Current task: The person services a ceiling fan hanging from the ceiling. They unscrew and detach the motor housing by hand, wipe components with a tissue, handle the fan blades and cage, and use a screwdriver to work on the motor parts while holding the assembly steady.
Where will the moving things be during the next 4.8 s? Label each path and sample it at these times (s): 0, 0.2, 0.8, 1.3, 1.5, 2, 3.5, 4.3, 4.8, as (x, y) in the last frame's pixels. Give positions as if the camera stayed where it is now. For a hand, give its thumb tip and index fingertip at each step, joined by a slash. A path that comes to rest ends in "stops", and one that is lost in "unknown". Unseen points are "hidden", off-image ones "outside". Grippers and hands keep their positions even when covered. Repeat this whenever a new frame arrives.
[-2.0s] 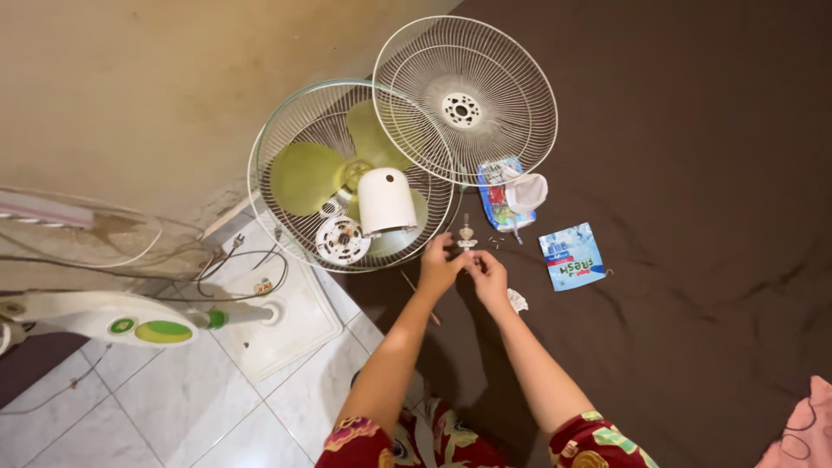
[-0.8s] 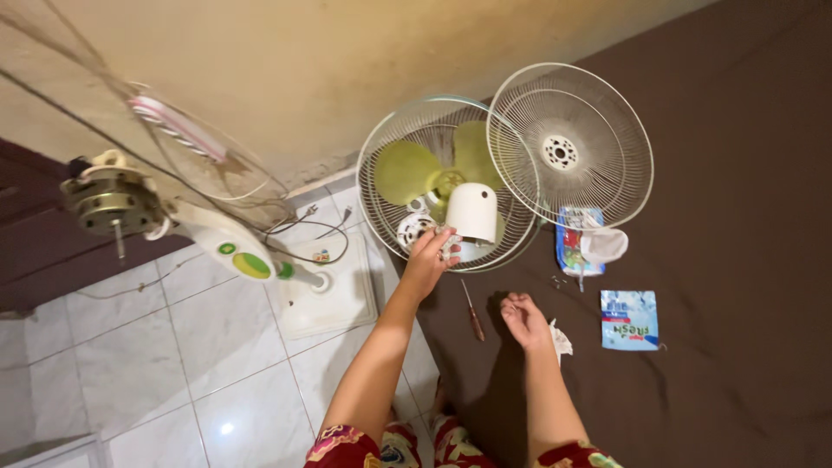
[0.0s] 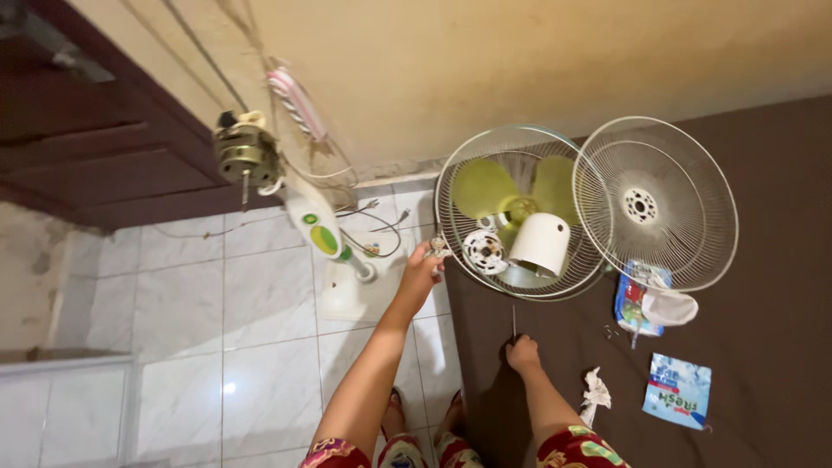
white oscillation gear assembly: (439, 248) (418, 242) (334, 207) (275, 145) (288, 130) (306, 125) (292, 128) hidden hidden
brown-handled screwdriver: (515, 333) (485, 333) (387, 195) (350, 138) (348, 134) (329, 92) (336, 134) (288, 113) (287, 136)
left hand: (440, 256)/(441, 243) (426, 248)/(415, 235) (347, 216)/(331, 196) (280, 155)/(265, 145) (292, 135)/(281, 129) (310, 124)/(303, 122) (302, 128)/(293, 130) (328, 165)/(247, 145) (331, 206)/(287, 165)
right hand: (496, 333)/(517, 327) (477, 326)/(477, 332) (385, 201)/(379, 202) (352, 143)/(353, 148) (349, 140)/(352, 143) (331, 109)/(329, 107) (330, 147)/(329, 149) (295, 127)/(305, 117) (307, 146)/(311, 137)

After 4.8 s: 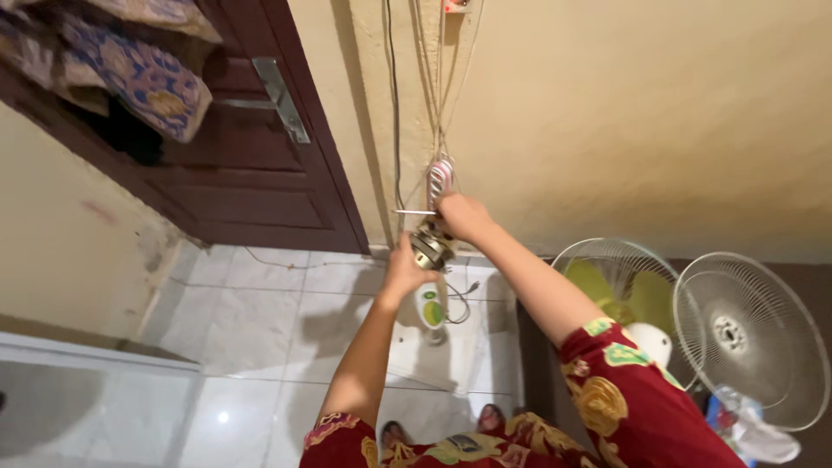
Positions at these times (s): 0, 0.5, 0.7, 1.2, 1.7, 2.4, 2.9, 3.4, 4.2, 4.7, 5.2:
white oscillation gear assembly: hidden hidden hidden hidden hidden (414, 245) (411, 244) (411, 245) (412, 252) (415, 259) (411, 262)
brown-handled screwdriver: (433, 213) (453, 226) (452, 222) (422, 246) (408, 247) (413, 238) (411, 235) (418, 237) (411, 256) (437, 246) (433, 251)
white and green fan stand with motor: (433, 308) (430, 308) (424, 309) (377, 305) stops
left hand: (438, 273)/(409, 230) (434, 273)/(426, 219) (425, 273)/(428, 221) (371, 271)/(403, 230) (369, 275)/(391, 225) (367, 280)/(388, 232) (371, 273)/(389, 229) (370, 276)/(391, 229) (371, 270)/(391, 228) (371, 276)/(391, 227) (400, 291)/(398, 235)
right hand: (436, 221)/(441, 214) (455, 233)/(462, 228) (452, 229)/(460, 230) (420, 254)/(428, 245) (410, 252)/(411, 242) (411, 247)/(418, 236) (410, 245)/(419, 235) (413, 246)/(422, 235) (410, 266)/(420, 254) (420, 258)/(422, 251) (420, 261)/(418, 250)

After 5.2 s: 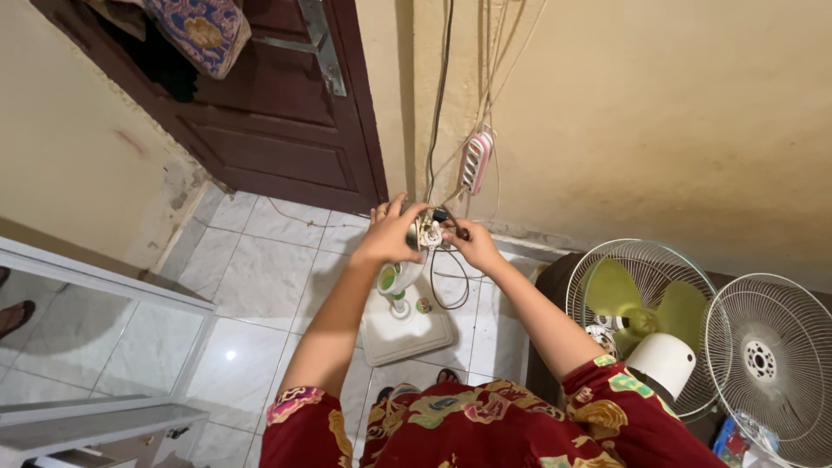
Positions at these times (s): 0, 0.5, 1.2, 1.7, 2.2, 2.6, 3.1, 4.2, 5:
left hand: (418, 263)/(425, 206) (428, 252)/(428, 224) (428, 258)/(428, 232) (424, 255)/(428, 233) (425, 249)/(428, 232) stops

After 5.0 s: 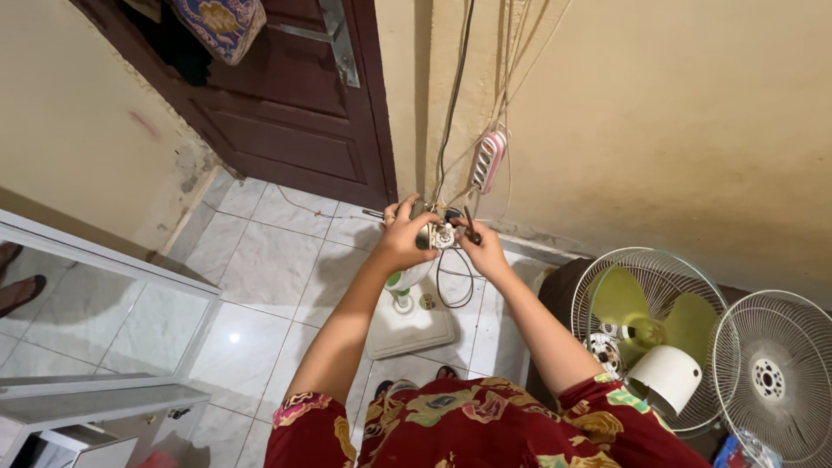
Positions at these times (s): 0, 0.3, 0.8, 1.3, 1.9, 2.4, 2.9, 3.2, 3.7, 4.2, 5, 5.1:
brown-handled screwdriver: (472, 230) (471, 233) (466, 233) (475, 225) (500, 235) (482, 239) (484, 225) (470, 216) (469, 220) stops
left hand: (434, 257)/(437, 224) (434, 253)/(438, 225) (434, 251)/(437, 226) (434, 252)/(438, 223) (438, 251)/(440, 216) (454, 259)/(455, 250) (426, 222)/(428, 211) (428, 213)/(428, 207) (424, 215)/(426, 208) (431, 217)/(433, 211) (435, 232)/(436, 227) (435, 234)/(436, 228)
right hand: (455, 235)/(452, 222) (453, 247)/(451, 228) (446, 248)/(453, 227) (456, 239)/(465, 225) (481, 237)/(469, 233) (463, 250)/(454, 247) (463, 227)/(459, 223) (449, 231)/(449, 211) (450, 237)/(456, 219) stops

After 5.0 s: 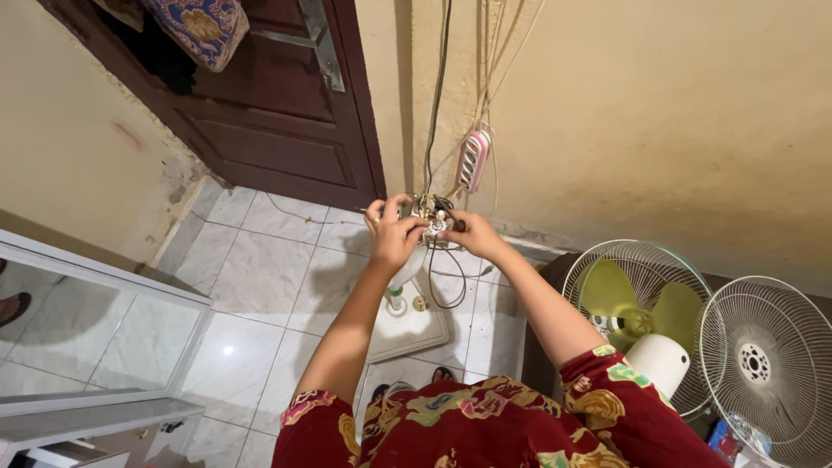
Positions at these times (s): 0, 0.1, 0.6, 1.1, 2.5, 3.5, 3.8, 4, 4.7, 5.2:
brown-handled screwdriver: (455, 221) (455, 221) (456, 222) (472, 212) (425, 188) (477, 187) (469, 196) (464, 197) (460, 199) (455, 202)
white and green fan stand with motor: (399, 282) (400, 283) (399, 286) (398, 286) (384, 270) (384, 270) (387, 277) (389, 280) stops
left hand: (424, 232)/(425, 226) (424, 233)/(425, 228) (428, 237)/(428, 232) (430, 243)/(428, 227) (435, 196)/(449, 195) (402, 186)/(407, 201) (436, 233)/(439, 215) (440, 238)/(438, 224) (439, 238)/(438, 225) (437, 236)/(443, 217)
right hand: (440, 236)/(440, 222) (440, 237)/(441, 222) (441, 236)/(442, 221) (452, 225)/(459, 215) (437, 218)/(433, 211) (472, 184)/(484, 166) (464, 198)/(474, 187) (457, 200)/(467, 184) (453, 201)/(464, 180) (443, 210)/(457, 183)

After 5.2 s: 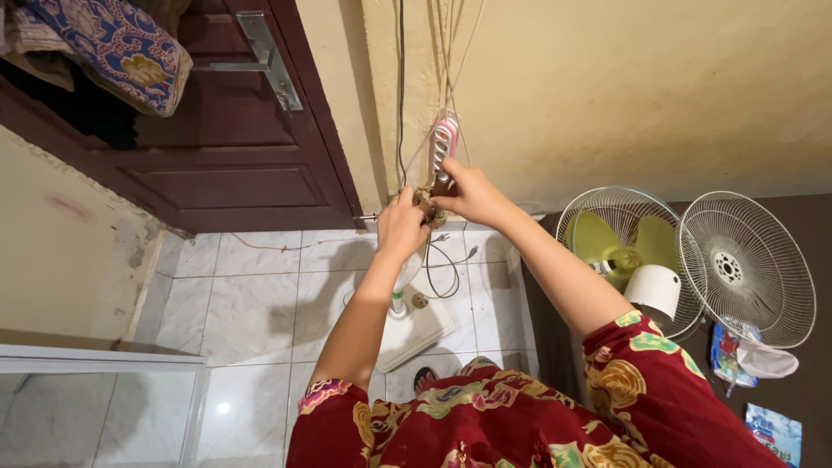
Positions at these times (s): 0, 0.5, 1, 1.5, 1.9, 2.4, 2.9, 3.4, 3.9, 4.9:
left hand: (429, 228)/(430, 209) (431, 230)/(429, 214) (439, 227)/(427, 209) (435, 212)/(430, 203) stops
right hand: (432, 201)/(440, 172) (441, 196)/(431, 175) (422, 186)/(441, 179) (433, 196)/(432, 175) (442, 202)/(437, 195) (436, 197)/(435, 181) (436, 203)/(433, 191) (437, 196)/(430, 188) (438, 192)/(432, 169) (439, 184)/(434, 172)

